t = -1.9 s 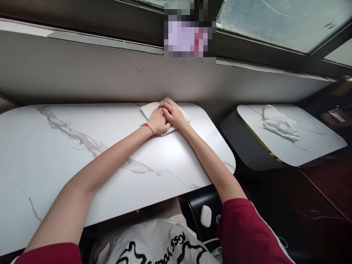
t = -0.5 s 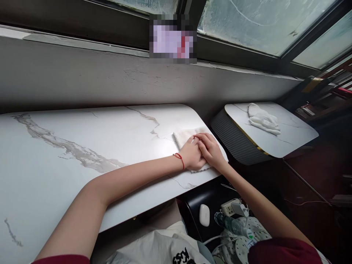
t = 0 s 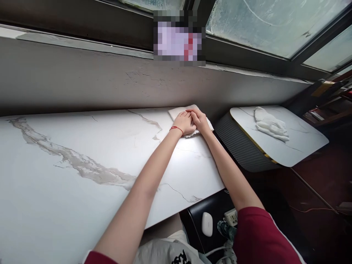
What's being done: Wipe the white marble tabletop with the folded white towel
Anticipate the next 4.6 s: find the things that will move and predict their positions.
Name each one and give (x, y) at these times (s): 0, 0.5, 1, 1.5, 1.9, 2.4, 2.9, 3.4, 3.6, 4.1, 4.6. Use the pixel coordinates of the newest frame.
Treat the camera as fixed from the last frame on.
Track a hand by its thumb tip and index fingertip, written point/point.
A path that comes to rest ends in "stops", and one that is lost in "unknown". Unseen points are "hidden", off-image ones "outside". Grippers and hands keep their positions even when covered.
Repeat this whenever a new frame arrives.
folded white towel: (190, 121) (190, 118) (190, 119) (210, 148) (210, 168) (193, 156) (166, 123) (162, 120) (163, 121) (160, 130) (164, 151)
left hand: (194, 123)/(194, 115) (194, 120)/(193, 114) (194, 121)/(194, 114) (214, 157)/(212, 147) (215, 182)/(213, 169) (201, 170)/(200, 157) (174, 129)/(173, 119) (167, 123)/(168, 115) (166, 124)/(167, 117) (164, 136)/(166, 127) (169, 160)/(174, 150)
right hand: (191, 110)/(184, 113) (190, 108)/(185, 111) (191, 109)/(185, 112) (211, 144)/(204, 139) (213, 165)/(206, 156) (196, 154)/(189, 146) (165, 117)/(160, 116) (161, 112)/(157, 113) (162, 113)/(157, 114) (160, 124)/(154, 123) (161, 142)/(159, 143)

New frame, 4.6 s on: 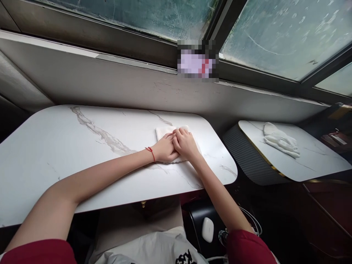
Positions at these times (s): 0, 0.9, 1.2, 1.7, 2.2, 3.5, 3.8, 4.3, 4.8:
folded white towel: (176, 144) (162, 155) (152, 134) (141, 123) (141, 123) (111, 159) (102, 180) (83, 161) (101, 120)
left hand: (179, 152)/(184, 145) (168, 167)/(171, 158) (158, 141)/(160, 134) (147, 127)/(148, 118) (147, 127)/(148, 119) (122, 172)/(122, 161) (113, 197)/(113, 178) (87, 168)/(80, 153) (100, 122)/(99, 113)
right hand: (175, 136)/(172, 137) (158, 147)/(155, 146) (149, 126)/(147, 127) (136, 114)/(135, 116) (136, 114)/(135, 116) (104, 157)/(102, 156) (96, 190)/(84, 179) (83, 165)/(66, 150) (100, 117)/(91, 111)

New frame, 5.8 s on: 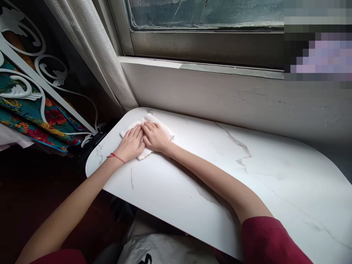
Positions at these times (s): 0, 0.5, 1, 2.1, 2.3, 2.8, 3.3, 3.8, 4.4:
folded white towel: (146, 136) (108, 170) (109, 164) (154, 119) (155, 118) (155, 118) (152, 121) (152, 149) (153, 180)
left hand: (143, 140)/(145, 128) (113, 174)/(107, 158) (118, 162)/(111, 150) (161, 118)/(158, 110) (161, 118)/(159, 109) (160, 116)/(160, 109) (157, 121)/(156, 112) (156, 149)/(158, 135) (154, 185)/(161, 164)
right hand: (142, 136)/(141, 126) (115, 172)/(110, 160) (122, 166)/(114, 157) (162, 121)/(158, 115) (162, 121)/(158, 116) (162, 121)/(157, 115) (159, 124)/(155, 118) (158, 156)/(155, 144) (156, 201)/(154, 182)

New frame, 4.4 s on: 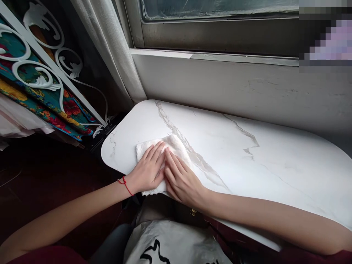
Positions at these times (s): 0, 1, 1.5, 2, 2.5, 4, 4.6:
folded white towel: (162, 163) (177, 142) (199, 118) (201, 118) (200, 121) (210, 171) (240, 137)
left hand: (163, 168)/(170, 149) (180, 148)/(189, 130) (202, 121)/(207, 113) (203, 117)/(204, 115) (204, 121)/(206, 116) (211, 170)/(223, 157) (243, 137)/(250, 128)
right hand: (165, 181)/(163, 165) (172, 156)/(161, 137) (199, 125)/(188, 113) (202, 119)/(199, 105) (204, 123)/(198, 110) (209, 175)/(217, 154) (243, 140)/(243, 128)

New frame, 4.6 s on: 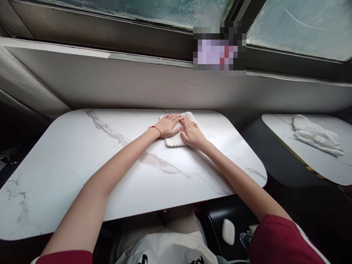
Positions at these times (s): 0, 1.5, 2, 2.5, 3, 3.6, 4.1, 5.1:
folded white towel: (179, 129) (191, 134) (226, 161) (247, 172) (220, 137) (217, 122) (218, 124) (241, 167)
left hand: (180, 129)/(183, 120) (191, 127)/(191, 124) (222, 154)/(218, 148) (234, 175)/(237, 156) (220, 139)/(222, 127) (210, 122)/(211, 113) (211, 124)/(212, 115) (233, 166)/(236, 152)
right hand: (181, 131)/(179, 121) (195, 133)/(187, 127) (223, 155)/(217, 143) (232, 164)/(239, 149) (218, 134)/(220, 123) (210, 118)/(212, 110) (211, 122)/(214, 114) (238, 167)/(238, 155)

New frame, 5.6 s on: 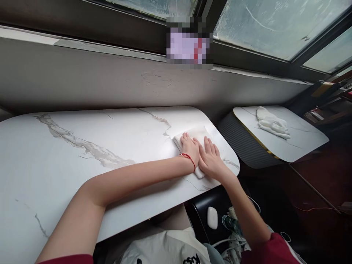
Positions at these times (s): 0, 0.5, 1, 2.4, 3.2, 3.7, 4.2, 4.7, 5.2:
folded white towel: (197, 150) (177, 121) (174, 119) (171, 178) (128, 124) (127, 125) (120, 149) (88, 206) (22, 231)
left hand: (195, 152)/(193, 139) (171, 118)/(173, 113) (167, 116)/(168, 111) (158, 184)/(154, 163) (116, 129)/(113, 118) (115, 129)/(112, 118) (97, 158)/(98, 143) (64, 237)/(61, 207) outside
right hand: (196, 154)/(194, 140) (172, 122)/(172, 113) (169, 118)/(171, 109) (160, 188)/(157, 161) (119, 127)/(117, 116) (119, 127)/(117, 116) (102, 155)/(104, 137) (68, 228)/(66, 194) outside

